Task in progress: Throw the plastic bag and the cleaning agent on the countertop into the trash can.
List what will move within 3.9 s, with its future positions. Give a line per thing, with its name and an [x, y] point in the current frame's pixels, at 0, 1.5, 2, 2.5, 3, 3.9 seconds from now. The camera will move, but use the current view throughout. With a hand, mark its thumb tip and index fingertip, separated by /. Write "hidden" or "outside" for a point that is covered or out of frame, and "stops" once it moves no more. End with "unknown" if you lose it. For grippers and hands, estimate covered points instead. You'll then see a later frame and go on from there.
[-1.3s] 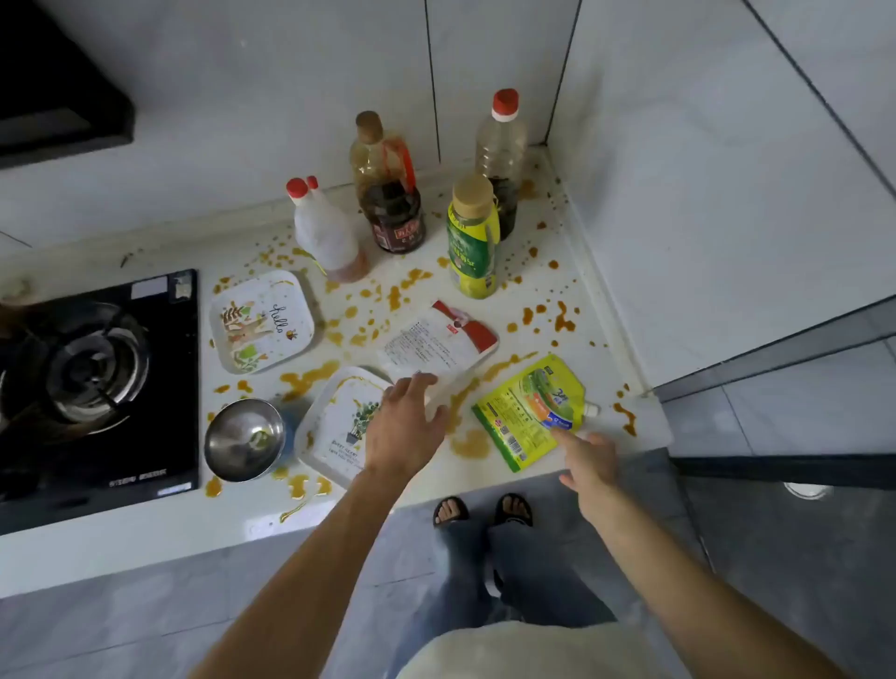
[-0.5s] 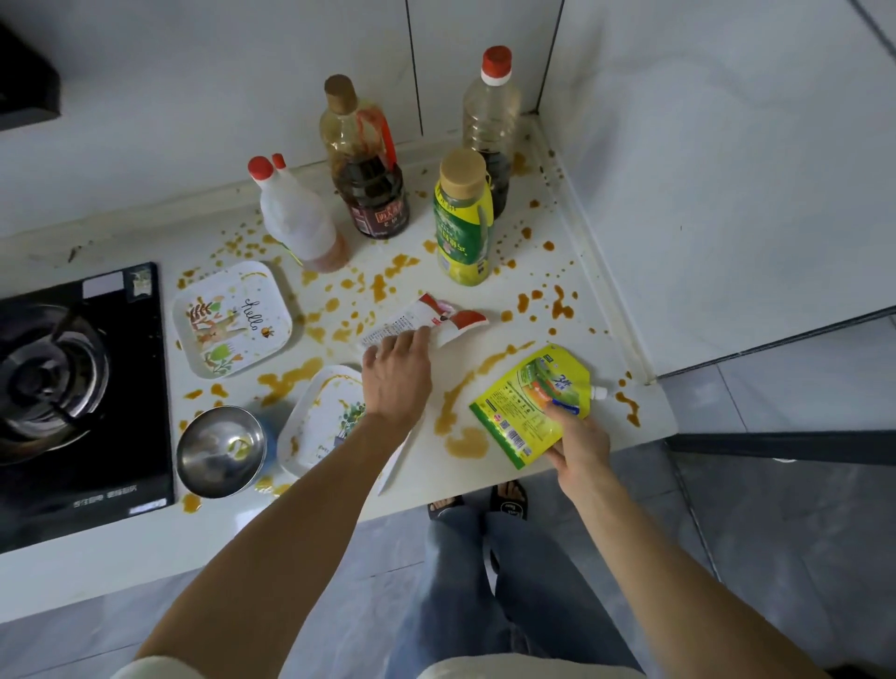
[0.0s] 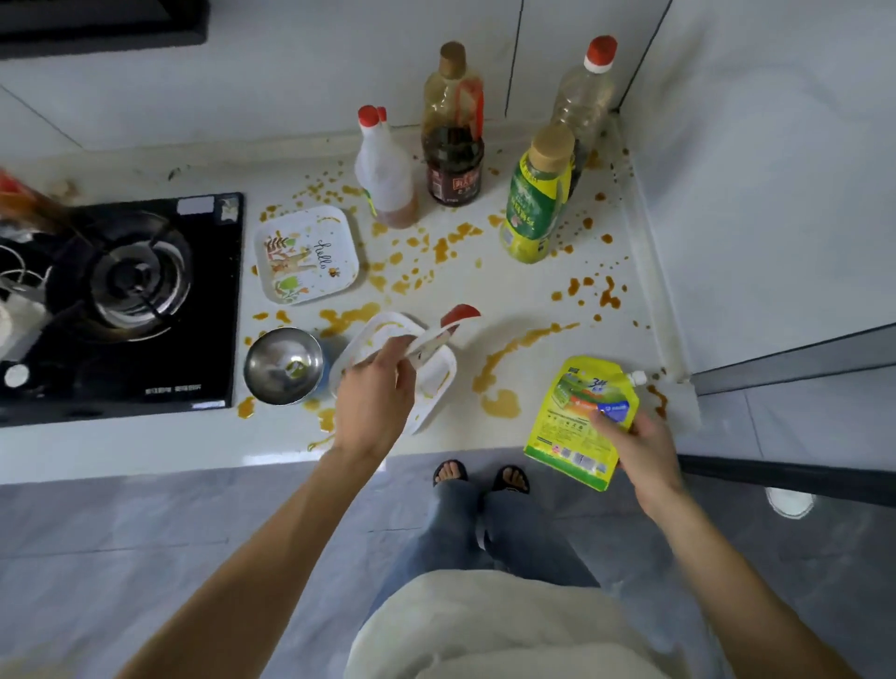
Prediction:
white and red plastic bag: [431, 337] outside outside outside outside outside
yellow-green spouted pouch: [584, 420] [311, 559] [239, 531] outside outside outside
left hand: [397, 359]/[409, 340] outside outside outside outside outside
right hand: [591, 413]/[593, 405] [295, 585]/[300, 573] [215, 559]/[221, 549] outside outside outside

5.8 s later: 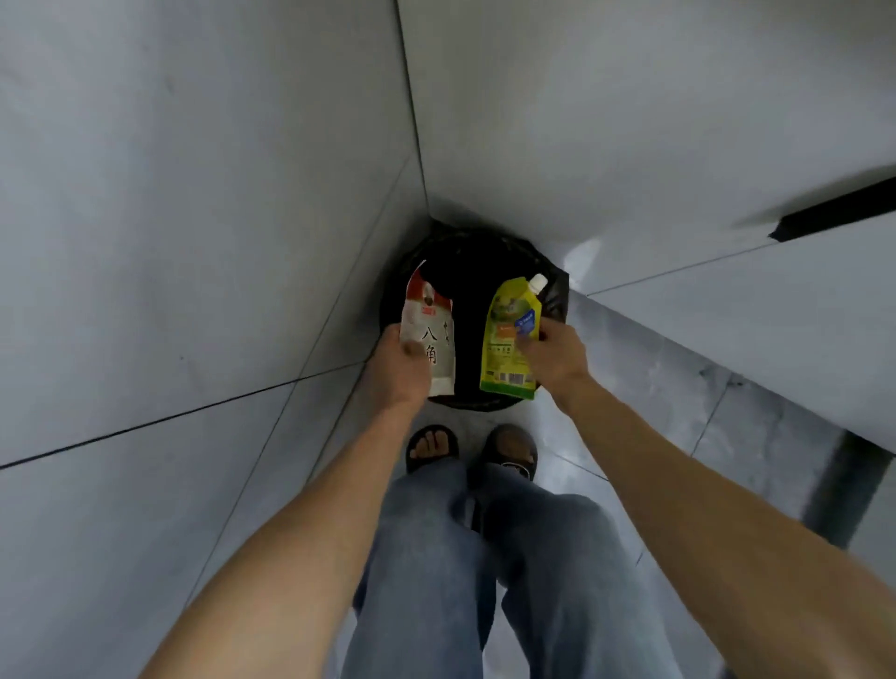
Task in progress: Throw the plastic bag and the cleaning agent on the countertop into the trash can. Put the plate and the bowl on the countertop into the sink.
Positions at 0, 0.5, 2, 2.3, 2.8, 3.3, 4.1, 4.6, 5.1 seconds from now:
yellow-green spouted pouch: [511, 337] [488, 334] [488, 334] hidden hidden hidden hidden hidden hidden
left hand: [406, 343]/[414, 337] [422, 378]/[424, 364] outside outside outside outside outside outside outside
right hand: [525, 339]/[518, 345] [544, 389]/[531, 375] outside outside outside outside outside outside outside

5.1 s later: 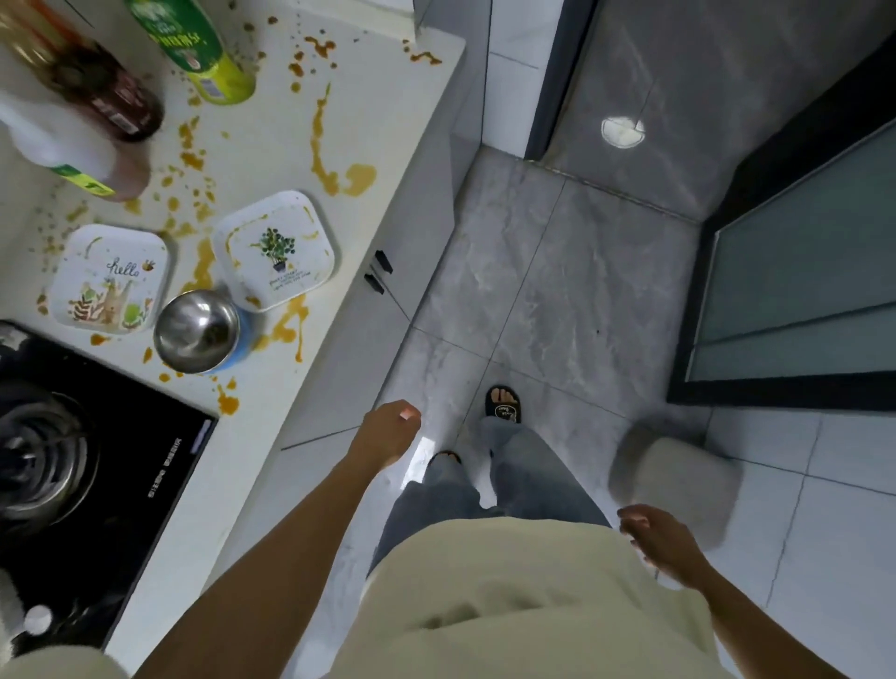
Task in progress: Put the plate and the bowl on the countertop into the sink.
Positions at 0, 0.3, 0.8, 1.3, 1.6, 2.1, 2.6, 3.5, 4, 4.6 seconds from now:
square plate with hello print: [108, 280] [108, 280] [108, 280] [108, 280] [108, 280] [108, 276] [112, 218] [290, 232] [337, 237] [329, 249]
square plate with potted plant print: [273, 251] [273, 251] [273, 251] [273, 251] [273, 251] [279, 246] [270, 215] hidden hidden hidden
steel bowl with blue exterior: [199, 332] [199, 332] [199, 332] [199, 332] [199, 332] [199, 332] [199, 332] [199, 332] [226, 339] [229, 394]
left hand: [411, 416]/[407, 422] [387, 457]/[387, 461] [355, 494]/[367, 497] [152, 344]/[176, 344] [74, 324]/[90, 327] [103, 327]/[112, 340] [67, 273]/[85, 274] [171, 324]/[184, 323] [211, 363]/[213, 366] [219, 420]/[213, 416]
right hand: [632, 526]/[623, 531] [591, 384]/[585, 383] [466, 303]/[463, 307] [321, 223]/[321, 227] [301, 222]/[314, 212] [309, 207]/[315, 216] [279, 154]/[288, 174] [294, 182]/[287, 194] [339, 193]/[337, 202] [323, 200]/[319, 209]

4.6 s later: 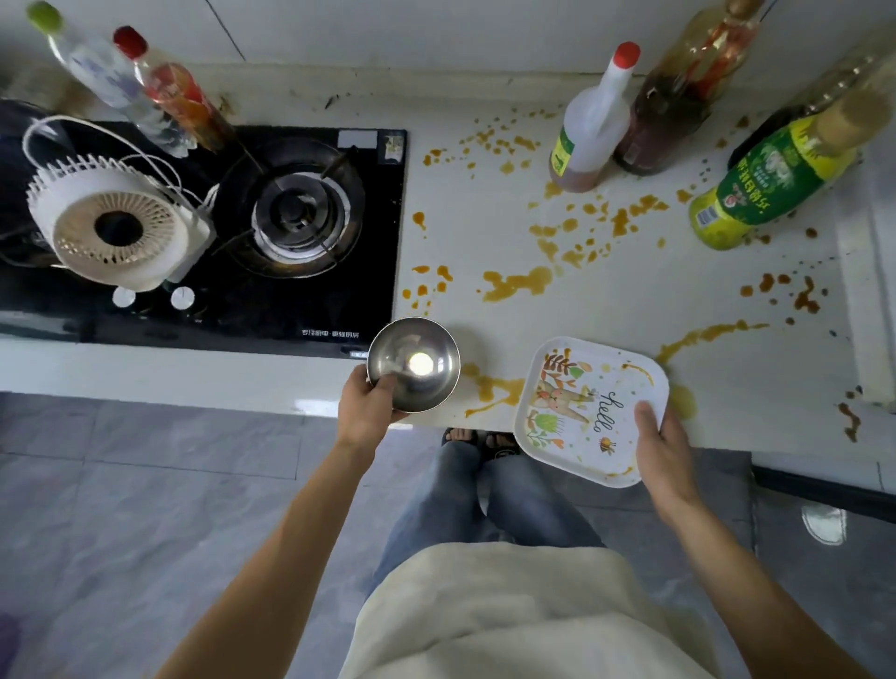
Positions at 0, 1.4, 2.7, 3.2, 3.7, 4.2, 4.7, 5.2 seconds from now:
square plate with hello print: [591, 410] [283, 528] outside outside outside outside outside outside
steel bowl with blue exterior: [413, 364] outside outside outside outside outside outside outside
left hand: [389, 380]/[391, 373] outside outside outside outside outside outside outside
right hand: [644, 405]/[632, 395] [274, 494]/[275, 498] outside outside outside outside outside outside

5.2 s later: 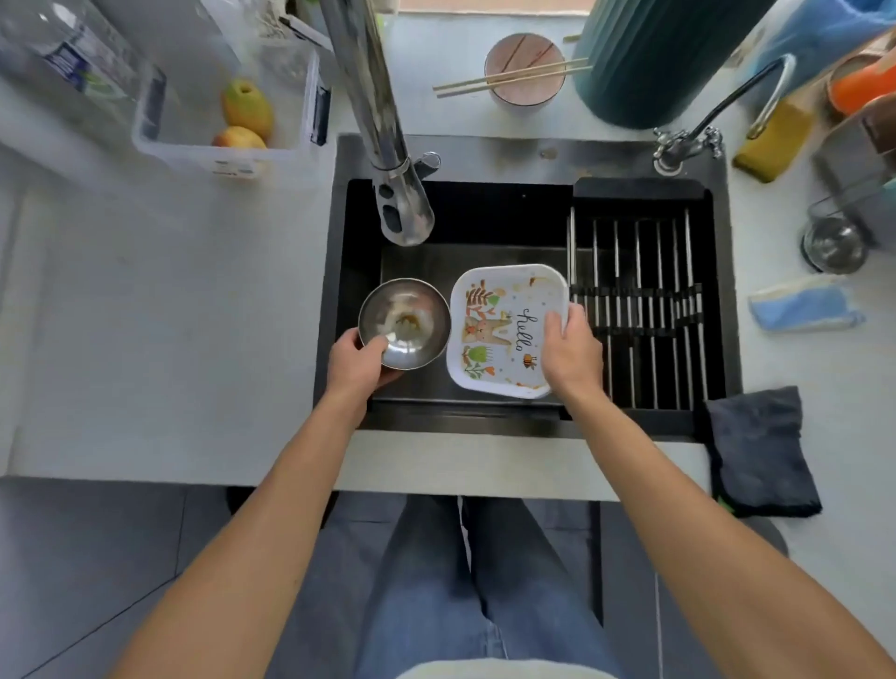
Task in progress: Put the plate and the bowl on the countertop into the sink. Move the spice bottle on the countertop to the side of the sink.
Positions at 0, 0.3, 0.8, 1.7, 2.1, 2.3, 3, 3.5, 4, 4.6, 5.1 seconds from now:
steel bowl with blue exterior: [405, 323] [408, 327] [414, 334] [422, 332] [422, 332] [422, 332] [422, 332] hidden hidden hidden hidden
left hand: [384, 339]/[382, 331] [394, 344]/[389, 339] [404, 342]/[400, 339] [397, 455]/[408, 458] [396, 497]/[396, 512] [403, 510]/[402, 524] outside outside outside outside outside
right hand: [556, 311]/[547, 321] [529, 314]/[525, 319] [520, 333]/[531, 339] [586, 470]/[572, 463] [622, 581]/[605, 576] outside/[568, 677] outside outside outside outside outside

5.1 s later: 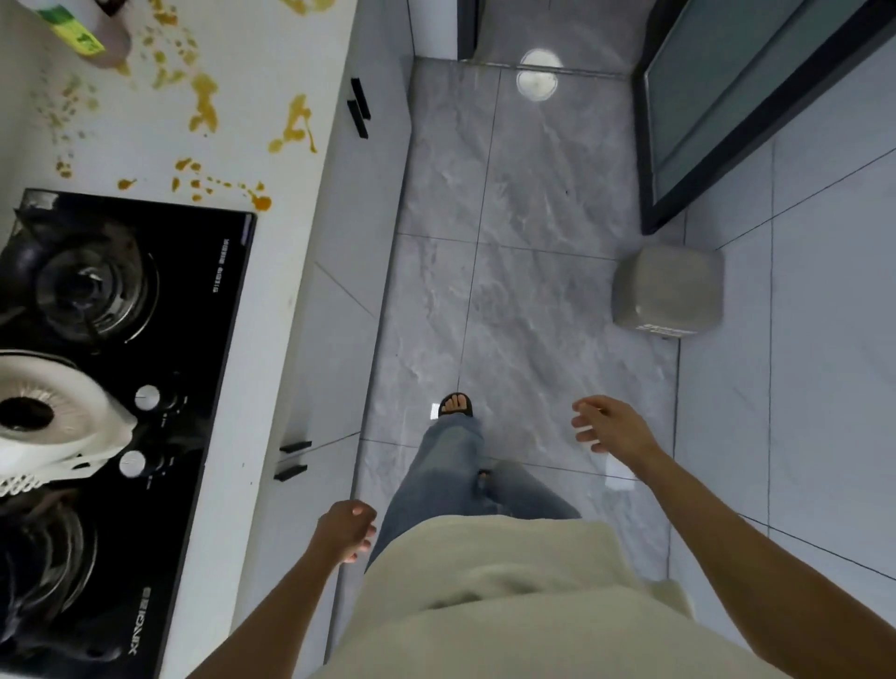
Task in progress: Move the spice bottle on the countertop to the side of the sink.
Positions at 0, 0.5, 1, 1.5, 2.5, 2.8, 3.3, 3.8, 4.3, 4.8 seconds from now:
white bottle with red cap: [77, 25] [77, 25] [77, 25] [77, 25] [77, 25] [77, 25] [47, 13] outside [233, 17] [311, 73]
left hand: [368, 522]/[372, 529] [433, 281]/[433, 291] [401, 306]/[405, 316] [375, 208]/[385, 216] [315, 76]/[316, 66] outside/[150, 26] outside/[38, 21] outside outside/[213, 4] [342, 30]/[293, 64]
right hand: [583, 407]/[576, 412] [648, 408]/[646, 418] [578, 161]/[573, 174] [537, 95]/[536, 105] outside outside outside outside outside outside

